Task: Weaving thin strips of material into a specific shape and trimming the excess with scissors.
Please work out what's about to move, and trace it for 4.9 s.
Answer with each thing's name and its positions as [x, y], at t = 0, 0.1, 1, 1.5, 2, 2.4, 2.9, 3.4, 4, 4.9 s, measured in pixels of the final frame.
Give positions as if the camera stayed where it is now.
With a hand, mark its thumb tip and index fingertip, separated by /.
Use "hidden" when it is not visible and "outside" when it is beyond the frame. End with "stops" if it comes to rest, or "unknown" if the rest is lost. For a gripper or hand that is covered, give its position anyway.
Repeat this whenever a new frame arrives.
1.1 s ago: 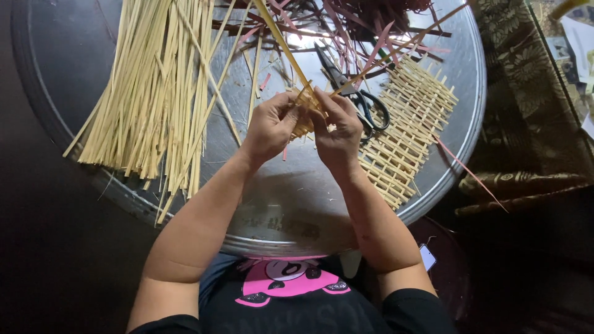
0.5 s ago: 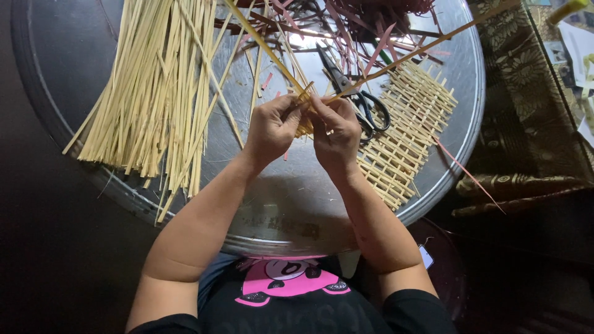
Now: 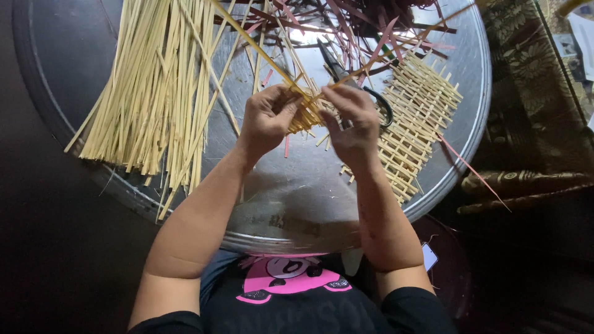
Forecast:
small yellow woven strip piece: [305, 111] [306, 112] [301, 125] [300, 129] [301, 132] [298, 130] [300, 128] [291, 122] [300, 141] [304, 156]
left hand: [303, 97]/[307, 99] [304, 97]/[307, 98] [304, 115]/[305, 119] [308, 118]/[305, 125] [312, 118]/[303, 123] [312, 116]/[307, 122] [312, 115]/[305, 120] [304, 106]/[288, 118] [304, 133]/[305, 138] [307, 152]/[319, 152]
right hand: [324, 108]/[324, 89] [333, 102]/[332, 91] [307, 128]/[310, 122] [306, 133]/[309, 126] [304, 135]/[307, 128] [300, 133]/[304, 128] [302, 130]/[305, 122] [315, 119]/[316, 118] [327, 111]/[312, 117] [324, 125]/[316, 135]

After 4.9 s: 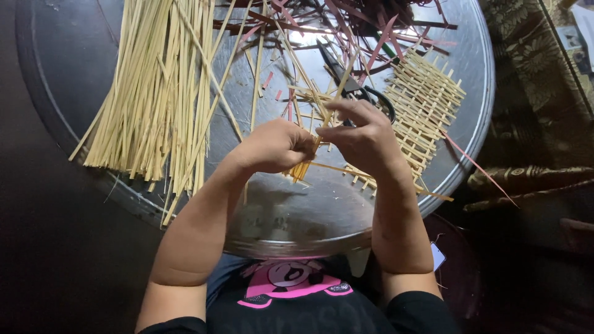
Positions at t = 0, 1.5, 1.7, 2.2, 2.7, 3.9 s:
small yellow woven strip piece: [304, 158] [309, 153] [308, 153] [307, 154] [301, 159] [279, 128]
left hand: [308, 154]/[320, 153] [313, 151]/[316, 150] [313, 146]/[316, 135] [318, 146]/[329, 130] [316, 145]/[320, 138] [287, 101]/[284, 99]
right hand: [324, 126]/[316, 136] [326, 142]/[325, 139] [323, 139]/[322, 133] [323, 139]/[325, 137] [319, 140]/[319, 105] [335, 144]/[327, 129]

